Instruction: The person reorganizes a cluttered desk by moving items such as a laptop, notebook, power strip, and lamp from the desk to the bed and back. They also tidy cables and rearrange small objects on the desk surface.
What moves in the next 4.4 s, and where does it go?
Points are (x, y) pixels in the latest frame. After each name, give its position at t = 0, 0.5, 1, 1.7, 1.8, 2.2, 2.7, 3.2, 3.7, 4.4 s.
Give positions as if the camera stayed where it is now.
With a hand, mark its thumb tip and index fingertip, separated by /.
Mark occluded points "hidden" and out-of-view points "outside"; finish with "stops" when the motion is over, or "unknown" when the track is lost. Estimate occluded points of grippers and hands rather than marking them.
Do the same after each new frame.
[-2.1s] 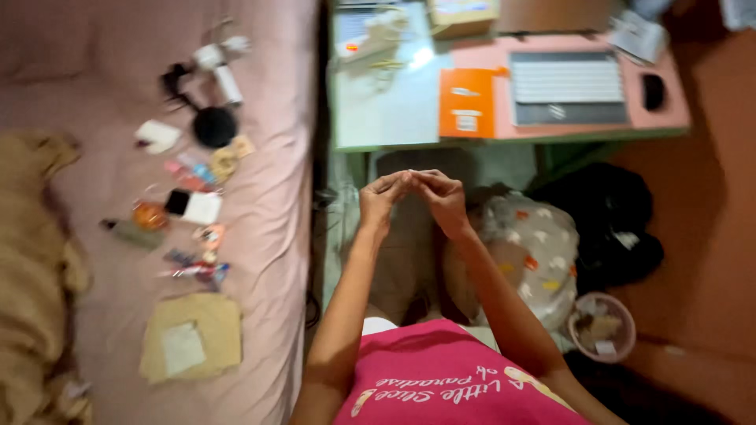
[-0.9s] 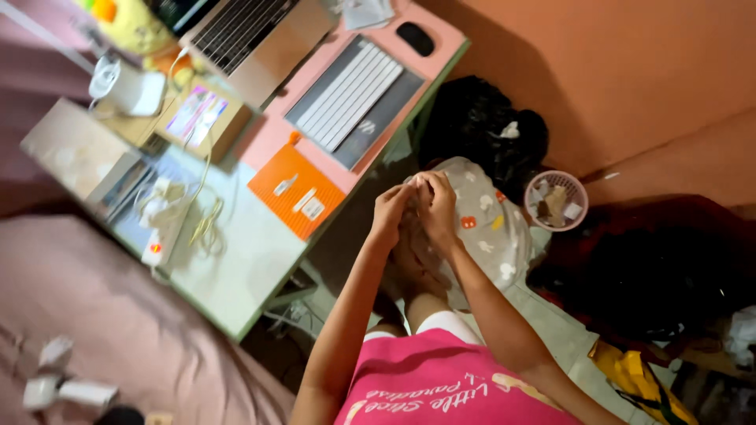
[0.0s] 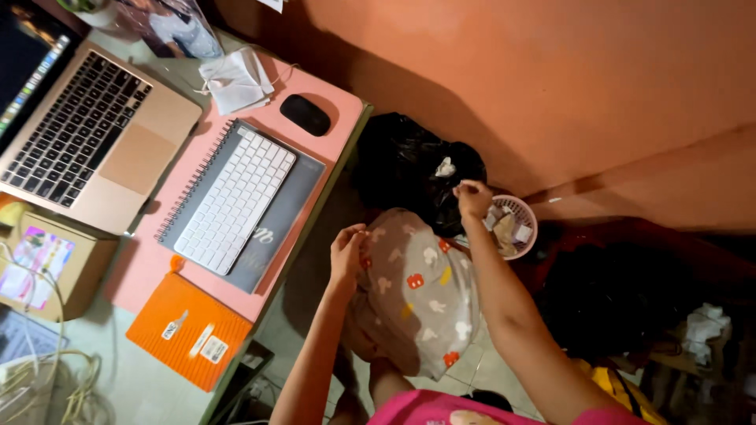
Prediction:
white cloth pouches: (237, 80) (237, 80) (237, 80) (237, 80) (237, 80) (243, 78) (225, 68) (192, 119) (294, 285) outside
white wired earphones: (213, 78) (213, 78) (213, 78) (213, 78) (213, 78) (200, 88) (203, 87) (212, 106) (331, 315) outside
left hand: (362, 233)/(364, 228) (369, 220)/(370, 214) (316, 222)/(317, 215) (201, 190)/(205, 183) (189, 187)/(192, 181) (178, 188)/(180, 183) (173, 187)/(176, 182) (218, 204)/(182, 184) (302, 309)/(209, 268) outside/(236, 420)
right hand: (461, 179)/(460, 177) (450, 166)/(454, 162) (346, 152)/(342, 147) (219, 122)/(219, 89) (217, 118)/(217, 80) (225, 109)/(198, 68) (238, 85)/(218, 71) (229, 116)/(195, 87) (305, 247)/(272, 249) outside

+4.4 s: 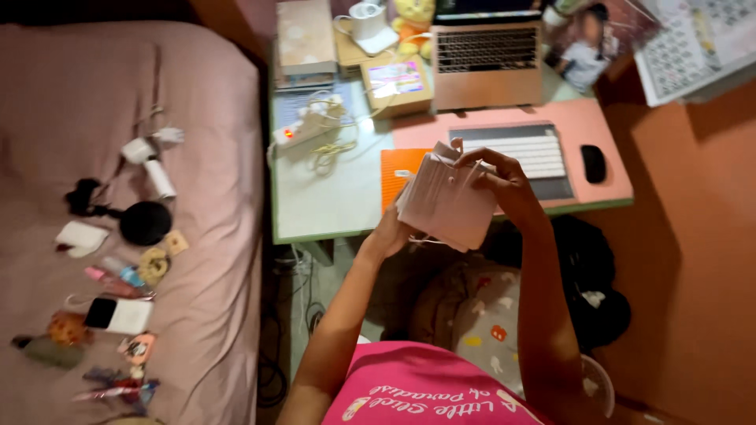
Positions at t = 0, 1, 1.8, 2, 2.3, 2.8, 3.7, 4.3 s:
white cloth pouches: (449, 201) (183, 236) (88, 282) (65, 307) (70, 322) (37, 369) (48, 361) (48, 361)
white wired earphones: (430, 240) (147, 219) outside outside outside outside (12, 424) (12, 424)
left hand: (405, 188)/(428, 185) (120, 239)/(138, 246) outside outside outside outside (159, 211)/(157, 205) (284, 190)/(284, 181)
right hand: (476, 180)/(461, 166) (197, 218)/(173, 200) (87, 268)/(78, 260) (70, 291)/(64, 282) (70, 308)/(65, 299) (35, 362)/(41, 354) (208, 204)/(211, 195) (359, 190)/(372, 179)

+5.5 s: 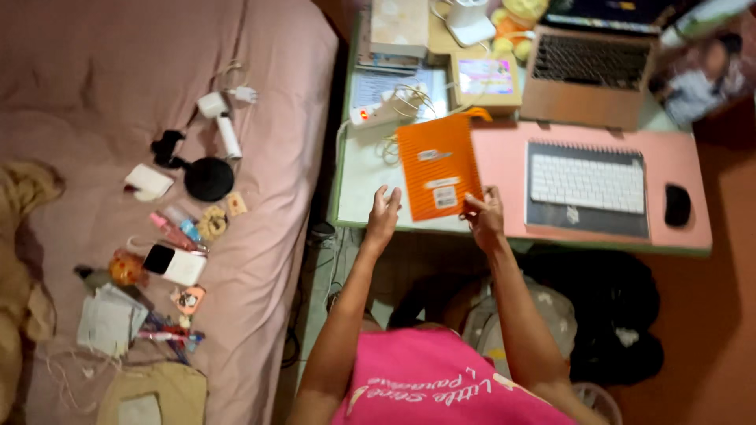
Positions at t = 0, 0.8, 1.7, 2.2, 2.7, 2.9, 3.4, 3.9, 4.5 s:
orange notebook: (439, 166) (229, 295) outside outside outside outside hidden hidden hidden
left hand: (397, 193)/(387, 187) (224, 327)/(212, 316) outside (196, 337)/(146, 349) (328, 276)/(306, 256) (363, 256)/(343, 233) (423, 195)/(423, 176) (449, 111)/(453, 103) (479, 76)/(480, 69)
right hand: (469, 195)/(479, 192) (268, 256)/(261, 239) (184, 375)/(176, 366) (260, 308)/(254, 293) (372, 259)/(374, 243) (418, 248)/(419, 232) (481, 176)/(479, 166) (512, 88)/(510, 84) (535, 34)/(535, 26)

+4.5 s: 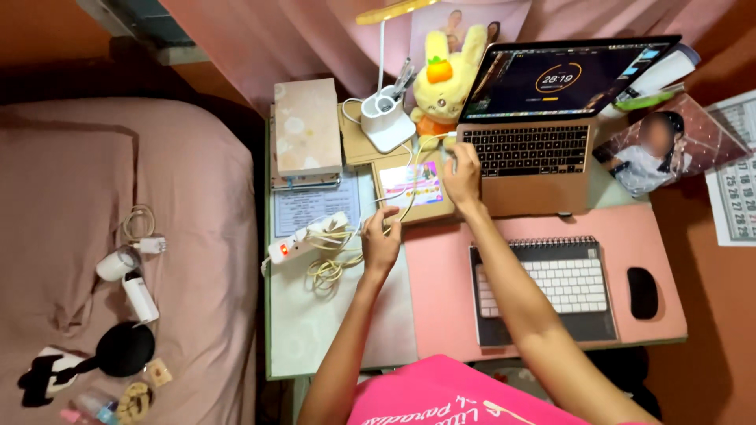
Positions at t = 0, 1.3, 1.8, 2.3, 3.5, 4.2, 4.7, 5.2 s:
rose gold laptop: (524, 151) (524, 151) (524, 151) (518, 152) (528, 166) (376, 238) (211, 361) outside
cream charging cable: (327, 273) (326, 270) (320, 271) (322, 271) (304, 266) stops
left hand: (394, 220)/(395, 210) (402, 199)/(386, 181) (384, 216)/(381, 211) (433, 203)/(434, 198) (480, 198)/(462, 185) (321, 332)/(299, 315) outside outside
right hand: (449, 158)/(447, 149) (426, 165)/(423, 157) (543, 151)/(549, 141) (590, 158)/(592, 161) (614, 174)/(604, 171) (445, 246)/(430, 237) (243, 351)/(239, 348) outside

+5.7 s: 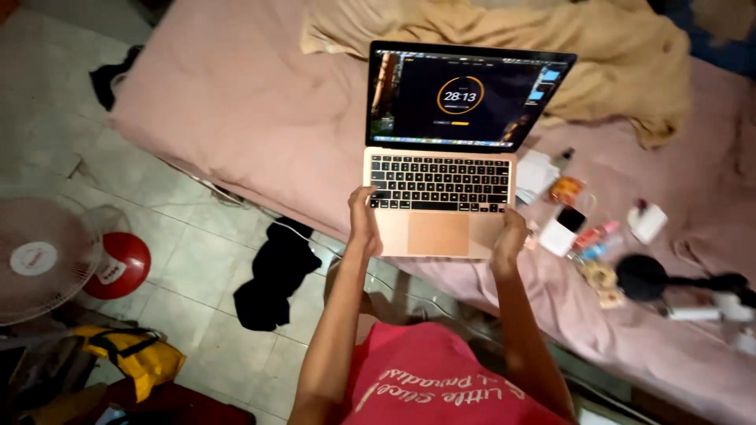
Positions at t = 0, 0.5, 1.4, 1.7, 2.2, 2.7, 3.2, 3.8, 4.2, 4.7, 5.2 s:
rose gold laptop: (439, 184) (358, 139) (356, 130) stops
left hand: (371, 187)/(375, 186) (272, 130)/(288, 132) (342, 118)/(321, 100) (401, 134)/(393, 100) (536, 278)/(574, 256) outside outside outside outside outside outside
right hand: (510, 210)/(504, 203) (409, 143)/(406, 145) (407, 138)/(416, 134) (436, 157)/(452, 143) (547, 297)/(580, 288) outside outside outside outside outside outside

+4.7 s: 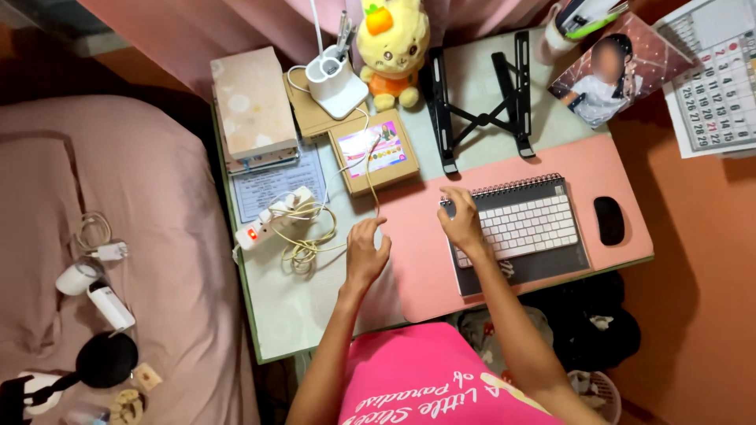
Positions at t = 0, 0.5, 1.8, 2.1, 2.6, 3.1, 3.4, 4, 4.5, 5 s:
black folding laptop stand: (482, 118) (476, 122) (497, 154) (449, 184) (303, 244) (64, 370) outside outside outside outside
left hand: (385, 236)/(383, 220) (400, 209)/(399, 196) (411, 185)/(403, 175) (376, 199)/(370, 184) (241, 287)/(217, 277) outside outside outside outside outside
right hand: (443, 208)/(443, 188) (504, 125)/(529, 99) (543, 117)/(543, 132) (483, 139)/(487, 156) (314, 204)/(327, 210) (72, 327)/(77, 314) outside outside outside outside

